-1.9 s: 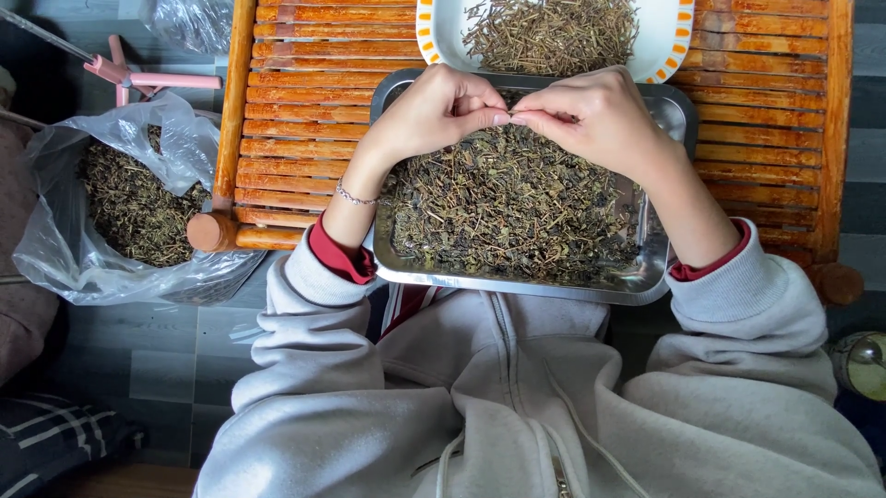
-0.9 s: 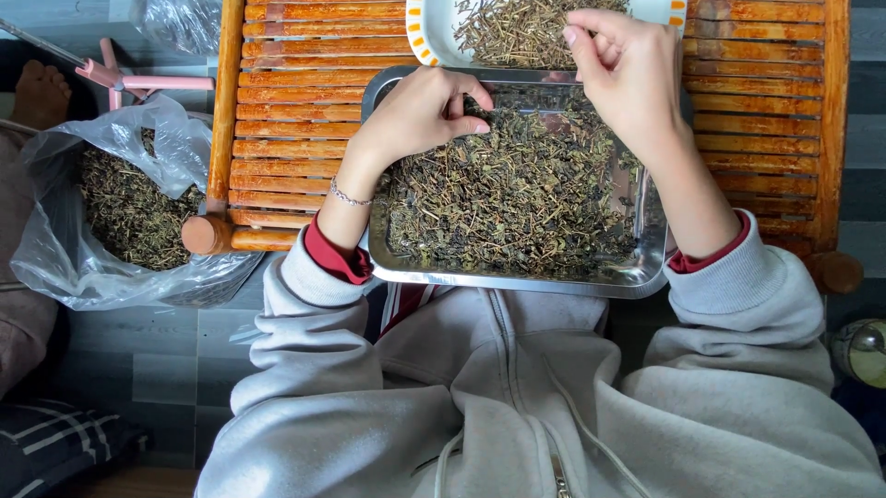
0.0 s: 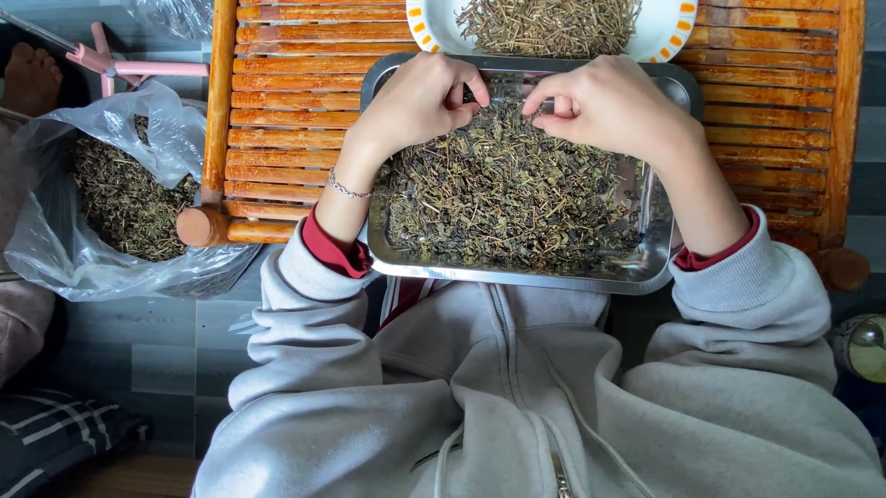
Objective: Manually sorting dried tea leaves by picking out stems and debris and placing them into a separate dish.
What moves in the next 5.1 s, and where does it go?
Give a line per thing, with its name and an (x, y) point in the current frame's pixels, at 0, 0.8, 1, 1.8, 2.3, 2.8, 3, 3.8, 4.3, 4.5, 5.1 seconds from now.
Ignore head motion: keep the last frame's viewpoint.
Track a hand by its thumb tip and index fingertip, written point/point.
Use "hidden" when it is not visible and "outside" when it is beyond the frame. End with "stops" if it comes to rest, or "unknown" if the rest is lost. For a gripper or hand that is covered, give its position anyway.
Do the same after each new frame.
thin dried tea stem: hidden hidden hidden hidden (501, 120) (503, 116) (505, 112) (510, 107) (549, 42) hidden hidden
left hand: (467, 112)/(483, 107) (487, 122)/(491, 107) (486, 122)/(490, 107) (476, 146)/(483, 142) (496, 128)/(496, 124) (504, 126)/(500, 122) (502, 119)/(497, 112) (503, 118)/(494, 113) (493, 127)/(488, 125) (498, 131)/(483, 127) (491, 156)/(487, 132)
right hand: (541, 118)/(530, 116) (542, 114)/(537, 119) (538, 124)/(533, 118) (530, 136)/(530, 143) (514, 121)/(516, 118) (511, 121)/(516, 111) (511, 120)/(519, 108) (522, 111)/(527, 107) (554, 41)/(554, 53) (569, 20)/(582, 34) (531, 186)/(530, 152)

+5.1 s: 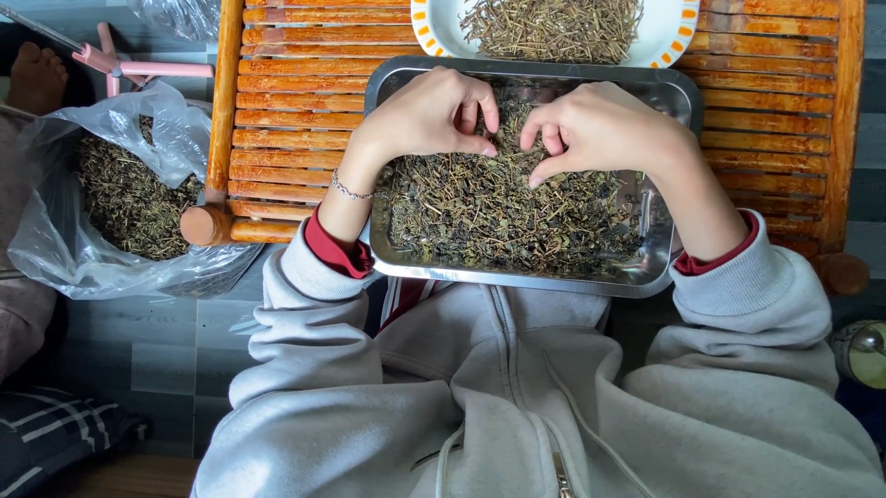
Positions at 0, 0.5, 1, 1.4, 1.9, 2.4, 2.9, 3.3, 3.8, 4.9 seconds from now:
thin dried tea stem: hidden hidden hidden hidden (511, 130) (560, 38) hidden hidden hidden hidden
left hand: (494, 158)/(491, 134) (481, 153)/(483, 144) (476, 141)/(487, 137) (479, 141)/(489, 130) (503, 142)/(499, 130) (489, 148)/(493, 132) (486, 147)/(488, 136) (488, 148)/(483, 137) (489, 148)/(482, 140) (510, 141)/(517, 128)
right hand: (534, 188)/(533, 154) (529, 124)/(524, 123) (538, 120)/(521, 112) (538, 136)/(537, 137) (529, 133)/(531, 133) (564, 41)/(564, 35) (534, 131)/(535, 134) (527, 142)/(532, 125) (528, 141)/(535, 128) (513, 121)/(515, 111)

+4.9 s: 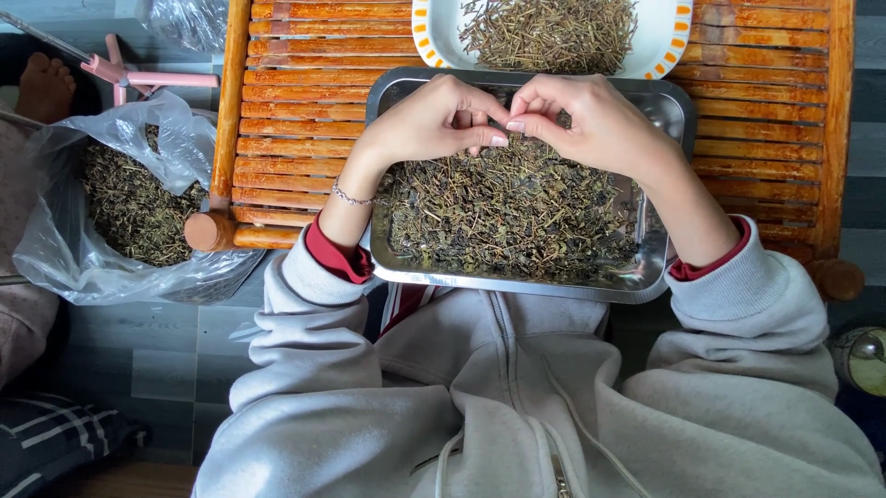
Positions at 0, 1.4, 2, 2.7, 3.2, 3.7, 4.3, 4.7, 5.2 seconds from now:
dried tea stem with leaf: (508, 130) (509, 111) (512, 108) (510, 102) (512, 98) (510, 98) hidden hidden hidden
left hand: (509, 149)/(516, 136) (509, 118)/(504, 113) (508, 113)/(510, 105) (510, 112)/(505, 113) (509, 104)/(505, 98) (509, 110)/(505, 103) (482, 149)/(489, 141) (483, 145)/(490, 138) (483, 142)/(491, 134)
right hand: (512, 129)/(514, 120) (512, 124)/(512, 107) (511, 127)/(511, 100) (519, 104)/(515, 97) (521, 96)/(518, 93) (518, 105)/(518, 95) (540, 120)/(535, 114) (528, 135)/(524, 139) (526, 141)/(517, 137)

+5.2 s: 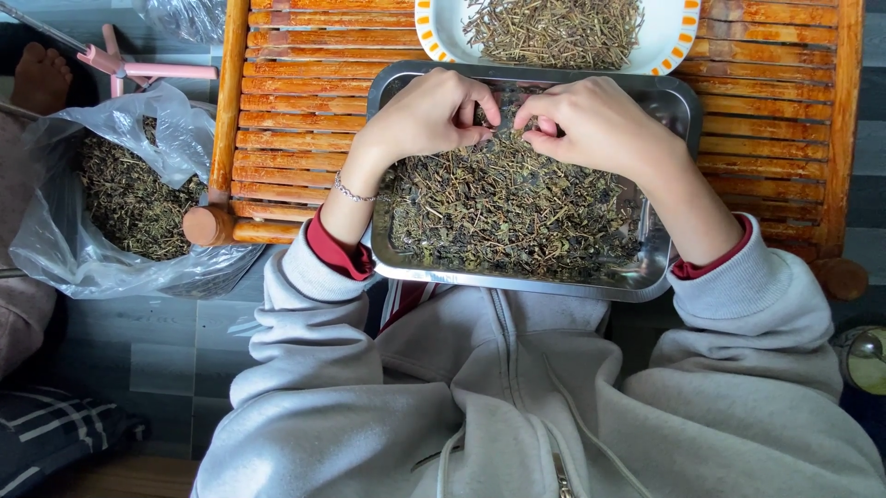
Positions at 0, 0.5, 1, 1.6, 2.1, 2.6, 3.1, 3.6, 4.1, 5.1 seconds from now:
thin dried tea stem: hidden hidden hidden (516, 121) (506, 118) (510, 86) (503, 91) (503, 101) stops
left hand: (485, 137)/(494, 128) (485, 138)/(494, 129) (492, 140)/(495, 130) (509, 140)/(522, 121) (505, 127)/(516, 127) (498, 92)/(504, 100) (499, 92)/(509, 94) (503, 108)/(505, 117) (503, 110)/(504, 117) (503, 118)/(502, 114)
right hand: (529, 136)/(520, 132) (533, 139)/(533, 133) (535, 142)/(539, 140) (527, 117)/(524, 115) (509, 117)/(511, 112) (524, 91)/(525, 88) (515, 94)/(518, 79) (508, 100)/(513, 98) (513, 100)/(514, 102) (511, 109)/(502, 94)

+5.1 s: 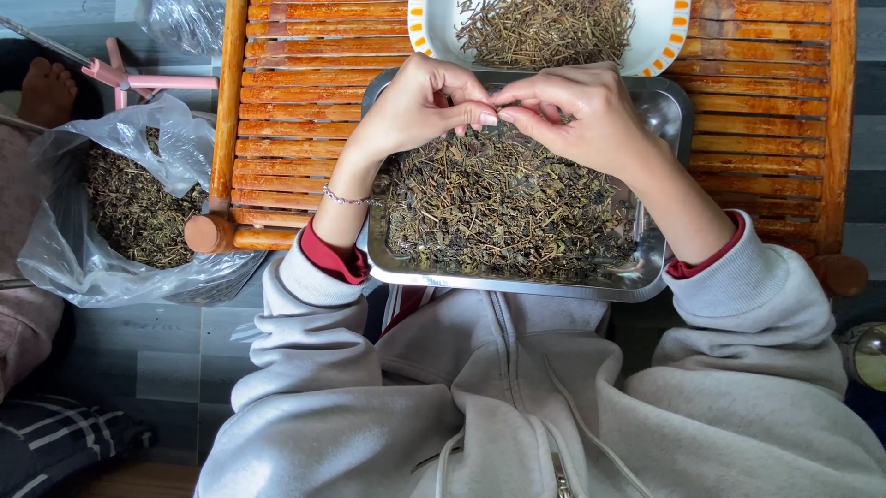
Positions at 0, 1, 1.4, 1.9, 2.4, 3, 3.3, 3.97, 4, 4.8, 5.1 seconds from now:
small dried tea stem: hidden hidden hidden hidden hidden hidden hidden (491, 142) (493, 141) (500, 128) (500, 118)
left hand: (497, 121)/(497, 117) (487, 152)/(489, 133) (482, 153)/(485, 140) (483, 144)/(481, 141) (476, 137)/(485, 129) (489, 126)/(485, 129) (483, 154)/(478, 146) (484, 146)/(486, 145) (487, 144)/(487, 144) (499, 127)/(500, 125) (499, 127)/(503, 118)
right hand: (505, 113)/(496, 98) (571, 31)/(576, 38) (571, 29)/(580, 39) (575, 28)/(580, 41) (574, 24)/(583, 41) (558, 37)/(564, 56) (538, 64)/(545, 76) (514, 109)/(517, 108) (512, 114)/(515, 113) (502, 133)/(507, 121) (504, 121)/(512, 110)

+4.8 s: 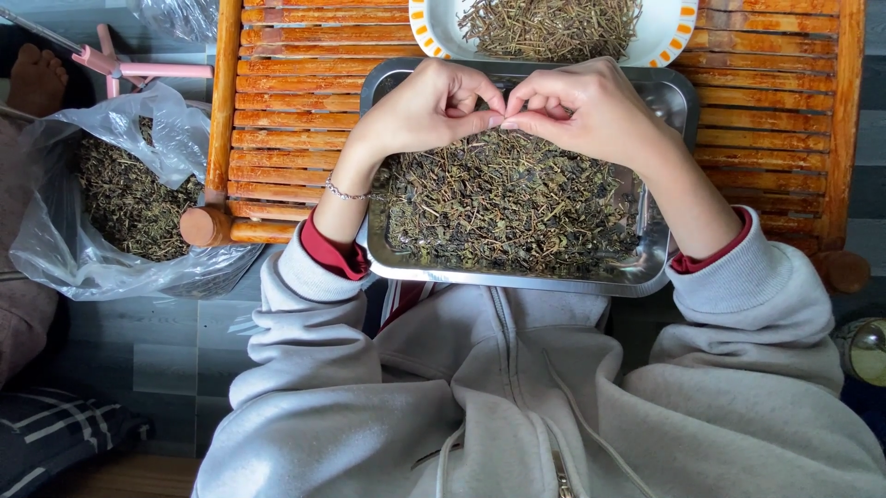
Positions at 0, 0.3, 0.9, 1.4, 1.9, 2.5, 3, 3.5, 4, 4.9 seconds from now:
long dried tea stem: hidden hidden hidden hidden hidden (489, 139) (505, 131) (503, 115) (503, 106) (502, 95)
left hand: (502, 119)/(502, 118) (502, 119)/(506, 110) (482, 108)/(480, 100) (430, 169)/(448, 147) (444, 171)/(455, 153) (476, 148)/(483, 138) (495, 138)/(494, 126) (496, 122)/(500, 118) (496, 121)/(496, 116) (496, 115)/(490, 120)
right hand: (505, 125)/(510, 113) (507, 113)/(515, 102) (533, 66)/(539, 66) (578, 12)/(579, 28) (567, 20)/(568, 33) (520, 91)/(518, 89) (504, 152)/(515, 132) (511, 122)/(512, 119) (511, 110)/(511, 102) (510, 93)/(512, 86)

